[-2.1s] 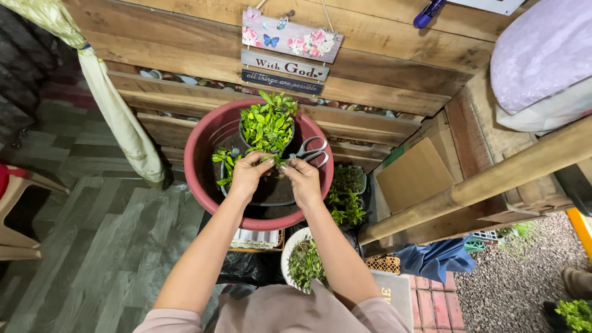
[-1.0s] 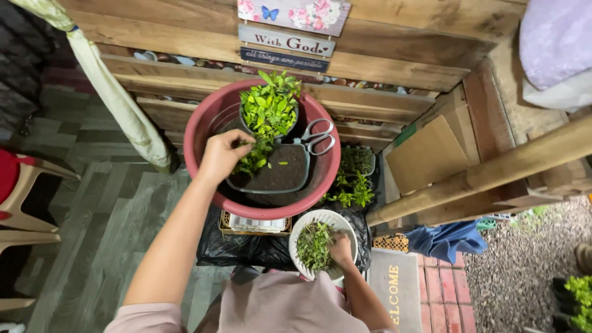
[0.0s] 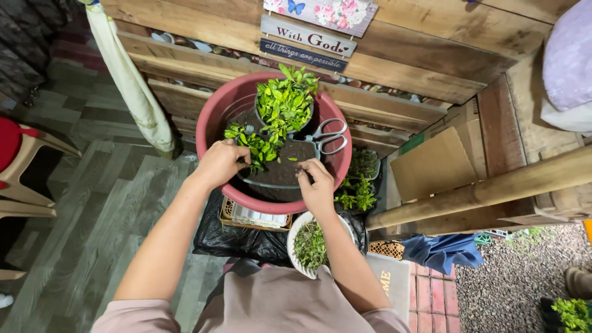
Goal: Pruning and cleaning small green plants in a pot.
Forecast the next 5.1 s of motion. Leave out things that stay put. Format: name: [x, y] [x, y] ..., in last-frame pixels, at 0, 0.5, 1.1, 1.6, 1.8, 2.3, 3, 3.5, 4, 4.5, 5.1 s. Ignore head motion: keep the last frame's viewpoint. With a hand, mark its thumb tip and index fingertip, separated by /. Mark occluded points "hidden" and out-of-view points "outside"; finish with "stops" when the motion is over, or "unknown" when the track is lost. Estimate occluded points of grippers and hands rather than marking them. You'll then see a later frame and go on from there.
round dark pot with leafy green plant: [284, 106] [284, 106] [284, 106] [280, 108] [282, 107] [284, 107] [284, 107] [289, 109] [279, 106] [281, 110] [271, 105]
left hand: [243, 166]/[245, 162] [279, 145]/[284, 143] [279, 147]/[286, 147] [285, 150]/[285, 150] [284, 151]/[285, 151] [273, 139]/[276, 137] [253, 103]/[251, 90] [282, 86]/[283, 83] [266, 116]/[266, 111] [255, 108]/[255, 97] [237, 101]/[236, 95]
right hand: [301, 172]/[299, 168] [311, 174]/[309, 169] [309, 174]/[306, 170] [306, 177]/[304, 172] [305, 177]/[303, 172] [312, 169]/[312, 156] [290, 152]/[291, 147] [298, 153]/[300, 148] [282, 125]/[287, 125] [302, 119]/[305, 115] [290, 114]/[292, 103]

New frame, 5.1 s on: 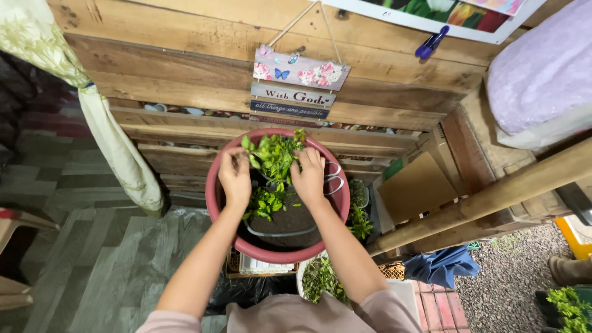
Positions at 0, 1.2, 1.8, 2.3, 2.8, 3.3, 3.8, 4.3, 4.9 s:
leafy green branched sprig: [256, 151] [295, 186] [257, 155] [237, 153] [258, 160] [260, 160] [263, 159] stops
left hand: [244, 157]/[242, 152] [285, 190]/[292, 180] [257, 167]/[257, 169] [241, 163]/[240, 162] [259, 171]/[260, 169] [259, 173]/[262, 172] [258, 173]/[261, 172] [261, 176]/[264, 171] [263, 175]/[259, 178]
right hand: [294, 163]/[295, 154] [305, 191]/[309, 184] [306, 176]/[307, 170] [298, 159]/[302, 156] [270, 177]/[274, 178] [270, 180]/[273, 178] [270, 181]/[271, 180] [273, 181]/[274, 176] [323, 172]/[322, 166]

